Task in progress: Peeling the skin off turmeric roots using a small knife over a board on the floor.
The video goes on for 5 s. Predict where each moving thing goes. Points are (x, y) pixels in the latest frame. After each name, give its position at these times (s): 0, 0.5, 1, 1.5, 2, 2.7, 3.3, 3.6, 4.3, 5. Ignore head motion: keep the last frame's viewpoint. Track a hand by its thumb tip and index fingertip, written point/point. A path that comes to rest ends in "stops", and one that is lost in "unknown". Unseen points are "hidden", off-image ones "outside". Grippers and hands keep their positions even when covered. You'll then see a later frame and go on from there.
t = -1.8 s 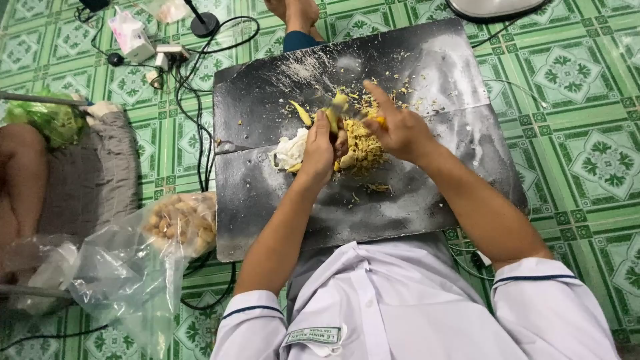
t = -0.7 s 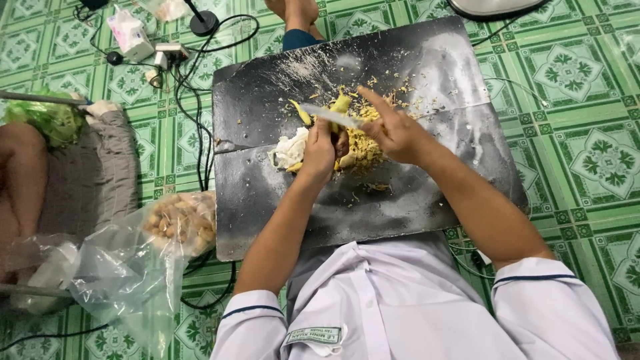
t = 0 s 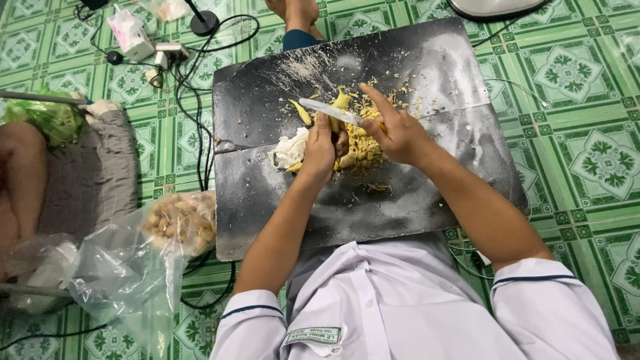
left hand: (320, 110)/(343, 128) (325, 103)/(348, 122) (338, 111)/(357, 107) (333, 113)/(353, 102) (321, 105)/(345, 121) (327, 110)/(349, 115) (325, 113)/(347, 124) (324, 111)/(344, 131) (329, 118)/(350, 109) (327, 118)/(349, 113)
right hand: (364, 117)/(363, 85) (365, 121)/(367, 86) (362, 122)/(363, 85) (356, 122)/(360, 85) (364, 118)/(366, 83) (364, 125)/(364, 85) (362, 126)/(363, 89) (362, 128)/(366, 89) stops

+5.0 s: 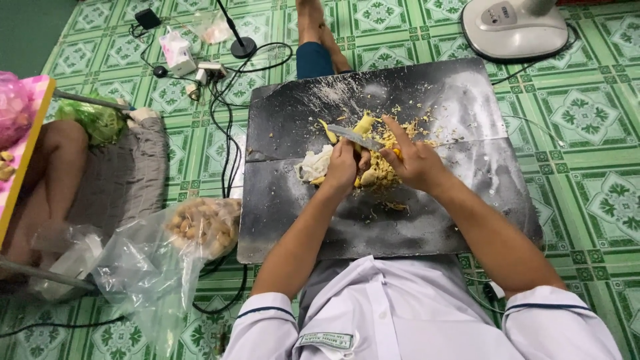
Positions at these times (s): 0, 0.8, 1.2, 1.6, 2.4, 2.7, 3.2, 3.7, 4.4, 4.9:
left hand: (348, 138)/(369, 135) (350, 139)/(367, 132) (351, 140)/(369, 132) (352, 138)/(375, 140) (352, 138)/(371, 130) (350, 136)/(373, 133) (351, 133)/(371, 155) (346, 128)/(368, 147) stops
right hand: (383, 152)/(385, 117) (381, 152)/(384, 117) (382, 153)/(384, 118) (383, 151)/(386, 117) (383, 149)/(388, 115) (384, 148)/(388, 116) (384, 149)/(389, 115) (391, 142)/(396, 110) stops

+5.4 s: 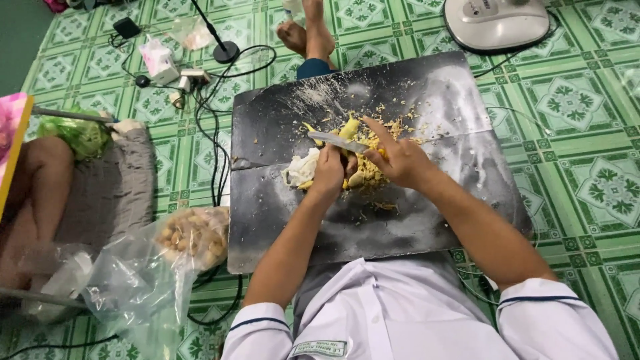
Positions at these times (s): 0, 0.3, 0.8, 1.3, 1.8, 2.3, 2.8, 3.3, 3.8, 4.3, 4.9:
small knife with yellow handle: (354, 146) (354, 147) (358, 141) (357, 139) (356, 145) (360, 136) (362, 135) (356, 143) (356, 143) (360, 134) (358, 144)
left hand: (333, 135)/(355, 160) (331, 135)/(354, 152) (329, 135)/(357, 147) (330, 133)/(355, 149) (329, 137)/(353, 151) (330, 133)/(356, 149) (331, 133)/(356, 152) (333, 138)/(356, 137) (332, 138)/(357, 142) (335, 136)/(357, 132) (341, 146)/(355, 139)
right hand: (366, 153)/(366, 117) (369, 151)/(367, 118) (371, 144)/(370, 115) (370, 142)/(374, 113) (369, 148)/(367, 117) (373, 141)/(373, 113) (375, 141)/(376, 111) (369, 149)/(370, 115) (370, 146)/(371, 114) (376, 141)/(377, 109) (371, 150)/(369, 119)

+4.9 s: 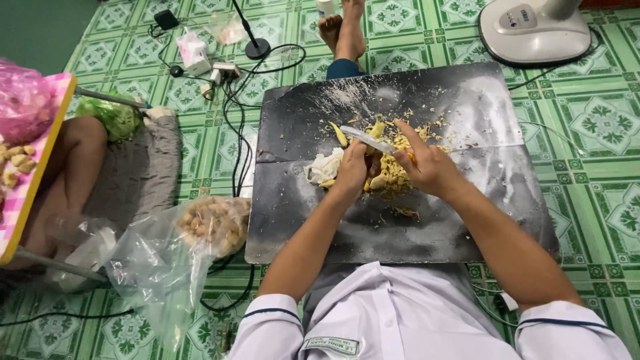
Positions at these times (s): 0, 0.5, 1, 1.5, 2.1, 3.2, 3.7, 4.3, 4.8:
left hand: (364, 147)/(380, 141) (364, 142)/(378, 151) (365, 141)/(377, 153) (366, 139)/(375, 154) (363, 137)/(374, 152) (362, 137)/(371, 152) (361, 137)/(370, 154) (364, 140)/(367, 159) (372, 144)/(370, 160)

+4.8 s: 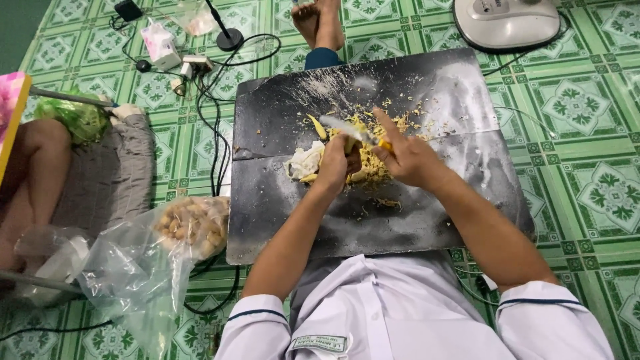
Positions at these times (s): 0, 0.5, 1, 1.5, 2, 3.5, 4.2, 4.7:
left hand: (354, 135)/(352, 152) (355, 132)/(361, 127) (362, 137)/(358, 125) (362, 137)/(360, 129) (361, 140)/(359, 130) (357, 135)/(369, 134) stops
right hand: (375, 145)/(377, 108) (380, 140)/(385, 103) (376, 144)/(379, 105) (376, 143)/(381, 106) (380, 142)/(366, 116) stops

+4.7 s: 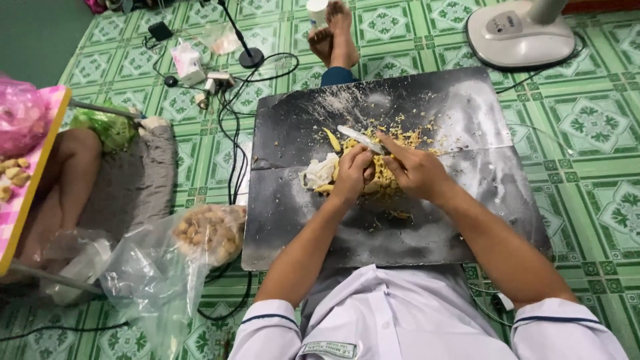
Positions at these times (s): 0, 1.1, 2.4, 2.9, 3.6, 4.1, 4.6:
small knife with yellow handle: (375, 146) (373, 144) (375, 150) (375, 146) (372, 154) (374, 146) (400, 116)
left hand: (368, 153)/(379, 153) (368, 150)/(374, 140) (371, 154)/(381, 155) (372, 152)/(380, 152) (369, 156)/(378, 158) (373, 153)/(377, 149) (371, 152)/(376, 145)
right hand: (386, 159)/(377, 132) (388, 157)/(377, 134) (383, 161)/(377, 136) (384, 157)/(380, 137) (379, 164)/(376, 133) (387, 157)/(379, 135) (406, 134)/(399, 114)

